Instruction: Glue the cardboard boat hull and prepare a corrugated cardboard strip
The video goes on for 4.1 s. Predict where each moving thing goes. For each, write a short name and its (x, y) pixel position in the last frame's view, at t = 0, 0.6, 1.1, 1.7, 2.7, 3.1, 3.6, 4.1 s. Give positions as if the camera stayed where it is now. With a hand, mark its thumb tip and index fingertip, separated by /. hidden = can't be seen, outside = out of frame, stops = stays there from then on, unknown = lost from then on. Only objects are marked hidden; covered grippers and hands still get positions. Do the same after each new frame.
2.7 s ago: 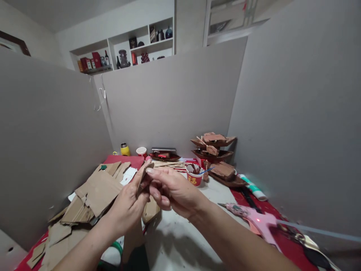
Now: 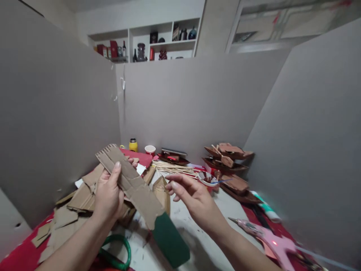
corrugated cardboard strip with green end: (142, 199) (150, 193) (168, 234) (156, 208) (158, 218) (155, 220) stops
left hand: (124, 162)/(128, 162) (122, 203)/(130, 185) (181, 247)/(182, 228) (167, 232)/(162, 197) (171, 238)/(161, 202) (167, 228)/(170, 215) (170, 247)/(171, 225) (172, 251)/(168, 205)
right hand: (170, 183)/(165, 180) (187, 187)/(179, 193) (177, 200)/(174, 206) (155, 215)/(159, 223) (160, 225)/(163, 229) (160, 220)/(162, 226) (153, 230)/(161, 235) (153, 231)/(158, 238)

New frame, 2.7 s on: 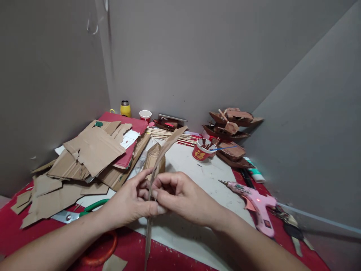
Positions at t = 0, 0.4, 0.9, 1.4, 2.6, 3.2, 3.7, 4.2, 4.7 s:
corrugated cardboard strip with green end: (151, 188) (148, 192) (146, 193) (145, 192) (153, 187) (156, 180) (151, 183) (153, 194) (153, 199)
left hand: (166, 209)/(155, 170) (162, 202)/(166, 185) (164, 218)/(166, 195) (167, 221)/(163, 173) (149, 205)/(159, 201) (150, 194)/(156, 192) (146, 198)/(155, 196) (149, 203)/(158, 201) (149, 205)/(159, 198)
right hand: (154, 197)/(157, 201) (153, 192)/(157, 198) (146, 202)/(155, 207) (145, 204)/(151, 210) (157, 199)/(155, 202) (156, 190)/(161, 198) (152, 195)/(157, 201) (156, 203)/(160, 208) (155, 208)/(161, 213)

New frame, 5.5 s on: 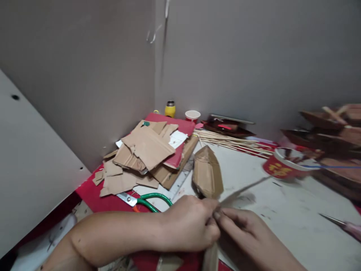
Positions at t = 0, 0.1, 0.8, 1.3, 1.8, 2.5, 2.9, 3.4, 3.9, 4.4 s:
corrugated cardboard strip with green end: (217, 210) (215, 209) (223, 206) (222, 205) (226, 204) (225, 202) (229, 204) (233, 198) (234, 196) (240, 200)
left hand: (212, 224)/(221, 222) (211, 226)/(218, 224) (219, 215)/(235, 207) (216, 220)/(231, 218) (221, 212)/(233, 222) (219, 216)/(225, 224) (216, 212)/(223, 223) (219, 212)/(230, 222) (215, 208)/(227, 214) (213, 213)/(235, 222)
right hand: (211, 215)/(217, 231) (211, 219)/(217, 233) (226, 212)/(242, 236) (220, 217)/(223, 232) (225, 213)/(229, 234) (217, 210)/(228, 233) (226, 215)/(221, 228) (222, 212)/(216, 222) (222, 218)/(226, 236) (223, 221)/(228, 240)

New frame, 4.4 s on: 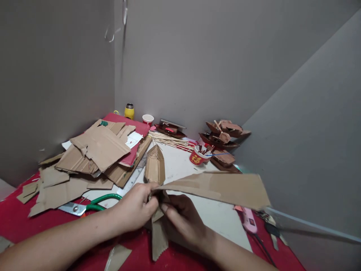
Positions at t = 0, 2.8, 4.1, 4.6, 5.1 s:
corrugated cardboard strip with green end: (172, 186) (185, 219) (114, 137) (136, 146) (162, 168)
left hand: (155, 200)/(169, 204) (156, 208)/(169, 210) (133, 149)/(137, 149) (136, 152)/(154, 159) (154, 174)/(164, 183)

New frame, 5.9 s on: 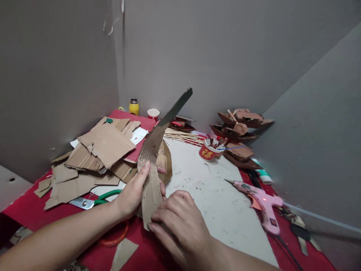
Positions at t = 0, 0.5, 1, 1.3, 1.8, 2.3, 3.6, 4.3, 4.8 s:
corrugated cardboard strip with green end: (150, 151) (149, 151) (139, 144) (137, 142) (141, 145) (161, 149) (186, 157) (184, 150) (187, 152)
left hand: (148, 161)/(165, 171) (144, 165)/(161, 179) (138, 154)/(158, 165) (145, 158)/(157, 164) (152, 166)/(163, 171) unknown
right hand: (153, 222)/(153, 224) (159, 213)/(156, 220) (161, 211)/(165, 221) (159, 206)/(161, 219) (165, 194)/(168, 222) (171, 184)/(169, 194) (176, 182)/(180, 190) (179, 180)/(175, 176) (176, 185)/(172, 189)

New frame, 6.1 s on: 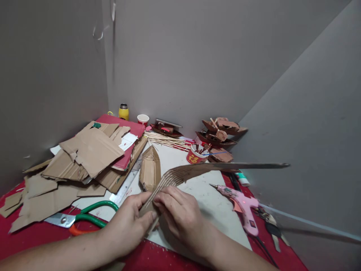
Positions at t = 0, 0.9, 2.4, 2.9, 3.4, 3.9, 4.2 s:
corrugated cardboard strip with green end: (182, 174) (184, 167) (188, 170) (186, 163) (189, 171) (183, 159) (181, 152)
left hand: (160, 213)/(170, 207) (164, 207)/(165, 205) (153, 221)/(164, 213) (162, 210)/(166, 201) (163, 215)/(162, 213) (163, 207)/(163, 203) (162, 203)/(163, 194)
right hand: (161, 204)/(155, 207) (160, 204)/(153, 200) (156, 220)/(144, 216) (160, 205)/(154, 192) (162, 207)/(155, 210) (158, 217)/(155, 222) (165, 208)/(160, 199)

